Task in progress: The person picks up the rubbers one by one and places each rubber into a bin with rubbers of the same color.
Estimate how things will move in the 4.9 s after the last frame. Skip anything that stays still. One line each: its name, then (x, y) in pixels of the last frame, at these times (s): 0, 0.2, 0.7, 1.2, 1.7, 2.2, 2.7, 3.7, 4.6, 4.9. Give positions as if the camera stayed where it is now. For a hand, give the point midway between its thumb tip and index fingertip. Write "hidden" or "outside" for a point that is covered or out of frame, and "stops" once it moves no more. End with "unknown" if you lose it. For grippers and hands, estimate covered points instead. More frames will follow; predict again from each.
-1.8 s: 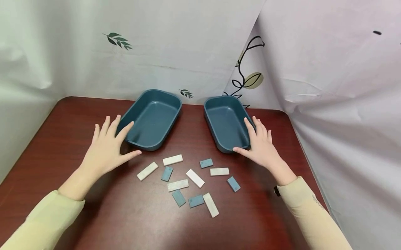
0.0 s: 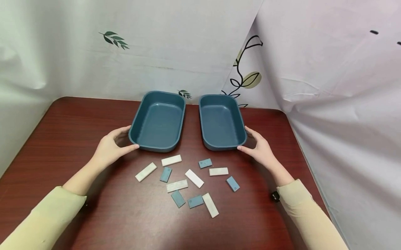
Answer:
teal plastic bin: (158, 121) (162, 121) (162, 121) (166, 121) stops
teal plastic bin: (222, 122) (219, 122) (219, 121) (215, 121) stops
left hand: (129, 136) (134, 136) (135, 129) (141, 129) (140, 128) (141, 122) stops
right hand: (241, 137) (238, 137) (237, 133) (234, 133) (231, 132) (231, 132) (234, 135) (233, 173) (232, 184) (230, 184)

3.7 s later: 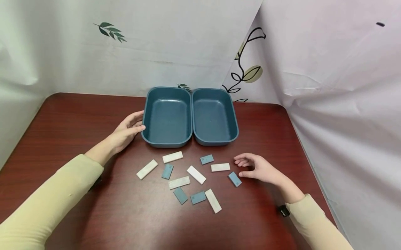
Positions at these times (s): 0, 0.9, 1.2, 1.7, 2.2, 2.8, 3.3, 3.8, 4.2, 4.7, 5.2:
blue rubber: (235, 179) (234, 180) (234, 180) (232, 181) (222, 159) (208, 134) (195, 118) (184, 107) (180, 100) (174, 99) (172, 103)
right hand: (235, 168) (234, 180) (232, 180) (231, 179) (220, 159) (206, 132) (192, 115) (180, 105) (175, 97) (169, 96) (167, 101)

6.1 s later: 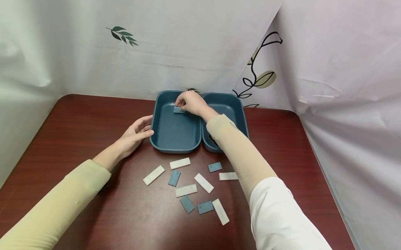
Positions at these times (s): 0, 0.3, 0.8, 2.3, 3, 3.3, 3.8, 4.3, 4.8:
right hand: (174, 107) (173, 107) (174, 107) (178, 102) (191, 120) (200, 130) (211, 145) (214, 158) (216, 168)

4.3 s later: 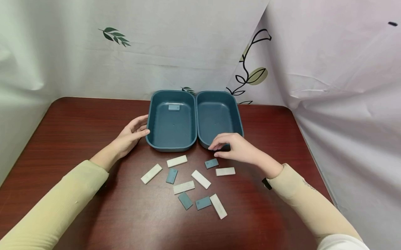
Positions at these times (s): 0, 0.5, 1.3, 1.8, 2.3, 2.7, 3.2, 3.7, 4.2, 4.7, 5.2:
blue rubber: (211, 163) (211, 163) (211, 164) (211, 164) (211, 165) (212, 167) (213, 168) (211, 169) (207, 167) (205, 159) (202, 146)
right hand: (210, 154) (211, 164) (210, 164) (207, 165) (206, 166) (206, 168) (208, 171) (205, 172) (201, 171) (199, 161) (197, 147)

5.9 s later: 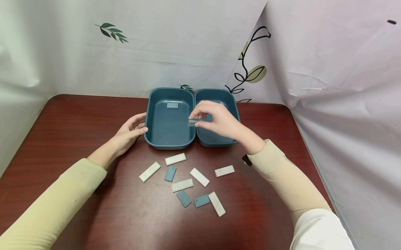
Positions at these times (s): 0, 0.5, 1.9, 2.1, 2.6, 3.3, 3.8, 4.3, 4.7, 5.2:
blue rubber: (195, 122) (186, 112) (175, 94) (175, 100) (174, 103) (174, 108) (173, 111) stops
right hand: (189, 122) (180, 112) (168, 92) (169, 97) (168, 102) (168, 106) (165, 109) stops

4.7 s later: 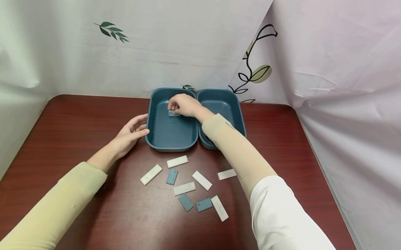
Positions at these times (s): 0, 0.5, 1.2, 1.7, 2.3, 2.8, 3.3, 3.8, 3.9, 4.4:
right hand: (167, 110) (168, 109) (168, 112) (168, 111) (168, 111) (168, 111) (168, 105) (169, 106) (170, 107) (176, 120)

